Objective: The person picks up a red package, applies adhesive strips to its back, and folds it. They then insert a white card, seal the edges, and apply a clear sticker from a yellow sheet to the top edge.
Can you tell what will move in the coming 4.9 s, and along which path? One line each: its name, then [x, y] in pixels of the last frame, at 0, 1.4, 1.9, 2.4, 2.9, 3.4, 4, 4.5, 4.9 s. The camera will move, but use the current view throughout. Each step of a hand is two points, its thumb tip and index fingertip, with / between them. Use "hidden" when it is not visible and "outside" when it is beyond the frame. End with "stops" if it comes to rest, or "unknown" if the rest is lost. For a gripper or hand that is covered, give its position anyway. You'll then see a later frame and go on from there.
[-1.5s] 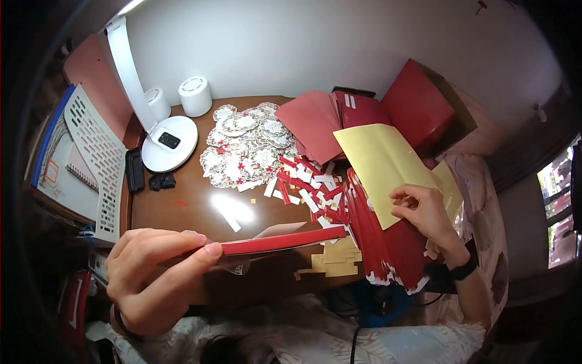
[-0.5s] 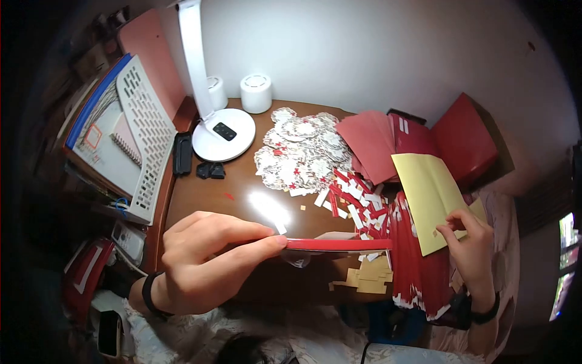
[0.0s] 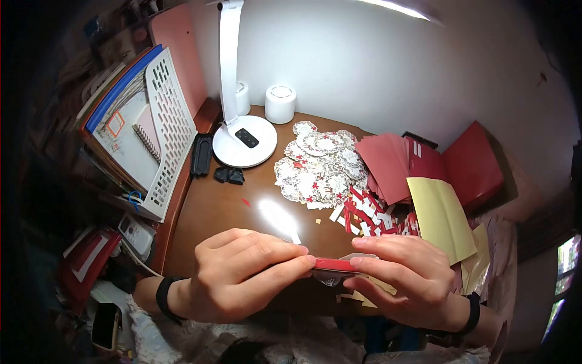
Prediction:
flat red package with barcode: [335, 266] [327, 268] [328, 265] [326, 256] [319, 249] [319, 244] [319, 244] [320, 251] [319, 250]
round clear sticker: [329, 279] [327, 282] [329, 280] [331, 269] [331, 259] [334, 257] [332, 258] [328, 261] [330, 262]
left hand: [298, 272]/[306, 261] [289, 272]/[307, 265] [300, 272]/[308, 260] [303, 277]/[315, 270] [307, 270]/[318, 267] [306, 265]/[324, 260] [306, 264]/[322, 260] [306, 268]/[326, 266] [306, 267]/[320, 268]
right hand: [351, 282]/[355, 258] [344, 277]/[347, 267] [345, 275]/[348, 265] [345, 267]/[349, 257] [345, 260]/[351, 251] [344, 256]/[350, 246] [348, 258]/[340, 246] stops

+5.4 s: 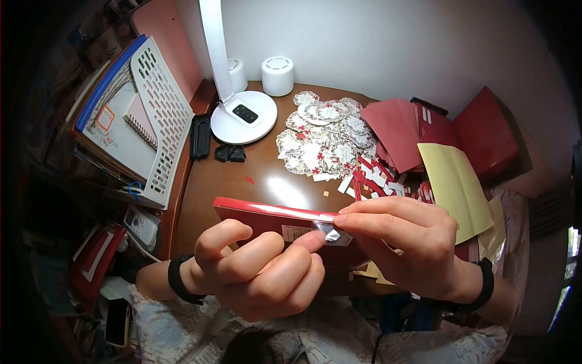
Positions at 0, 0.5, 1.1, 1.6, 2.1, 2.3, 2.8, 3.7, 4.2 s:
flat red package with barcode: [305, 227] [310, 227] [316, 228] [319, 236] [322, 252] [322, 251] [328, 249] [328, 249] [317, 245]
round clear sticker: [327, 232] [324, 226] [323, 233] [335, 233] [326, 221] [325, 220] [329, 218] [331, 223] [324, 222]
left hand: [307, 247]/[310, 259] [303, 246]/[321, 238] [306, 246]/[323, 241] [304, 254]/[308, 254] [304, 248]/[316, 237] [305, 241]/[315, 229] [300, 237]/[317, 219] [304, 235]/[310, 219] [299, 253]/[312, 248]

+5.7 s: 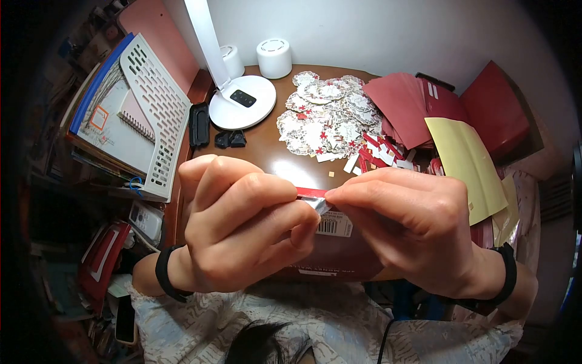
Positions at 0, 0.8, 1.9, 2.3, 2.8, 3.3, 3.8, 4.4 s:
flat red package with barcode: [326, 235] [318, 250] [328, 246] [328, 243] [319, 237] [327, 222] [337, 237] [337, 249]
round clear sticker: [317, 205] [317, 215] [321, 205] [318, 214] [323, 212] [336, 236] [339, 253] [337, 266]
left hand: [302, 222]/[300, 211] [287, 219]/[281, 200] [305, 223]/[310, 221] [306, 230]/[305, 221] [295, 265]/[309, 260] [302, 236]/[304, 201] [289, 247]/[310, 229] [295, 259]/[309, 245]
right hand: [350, 209]/[343, 196] [353, 218]/[344, 208] [356, 207]/[348, 197] [355, 214]/[344, 206] [360, 212]/[349, 201] [365, 228]/[355, 217] [372, 247]/[363, 227] [378, 265]/[367, 249]

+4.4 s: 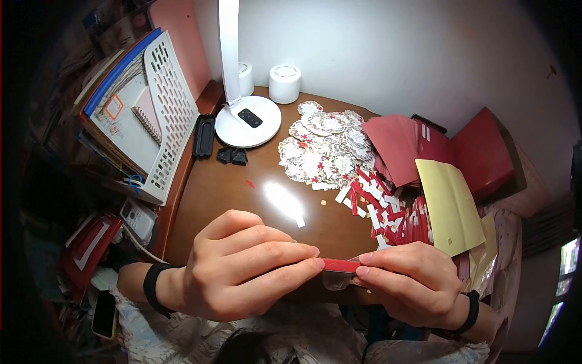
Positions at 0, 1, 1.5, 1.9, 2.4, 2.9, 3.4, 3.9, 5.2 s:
flat red package with barcode: [336, 267] [335, 271] [323, 268] [335, 281] [320, 291] [319, 291] [327, 286] [327, 287] [339, 290]
left hand: [299, 273]/[315, 261] [302, 274]/[316, 268] [278, 295]/[342, 272] [313, 275]/[354, 245] [301, 276]/[348, 246] [300, 278]/[358, 255] [310, 304]/[352, 251] [299, 316]/[347, 260] [320, 312]/[358, 256]
right hand: [368, 282]/[361, 268] [367, 285]/[356, 273] [367, 287]/[357, 273] [364, 266]/[365, 257] [359, 263]/[358, 251] [355, 260]/[356, 248] [365, 256]/[368, 243] [368, 263]/[371, 249] [373, 263]/[376, 250]

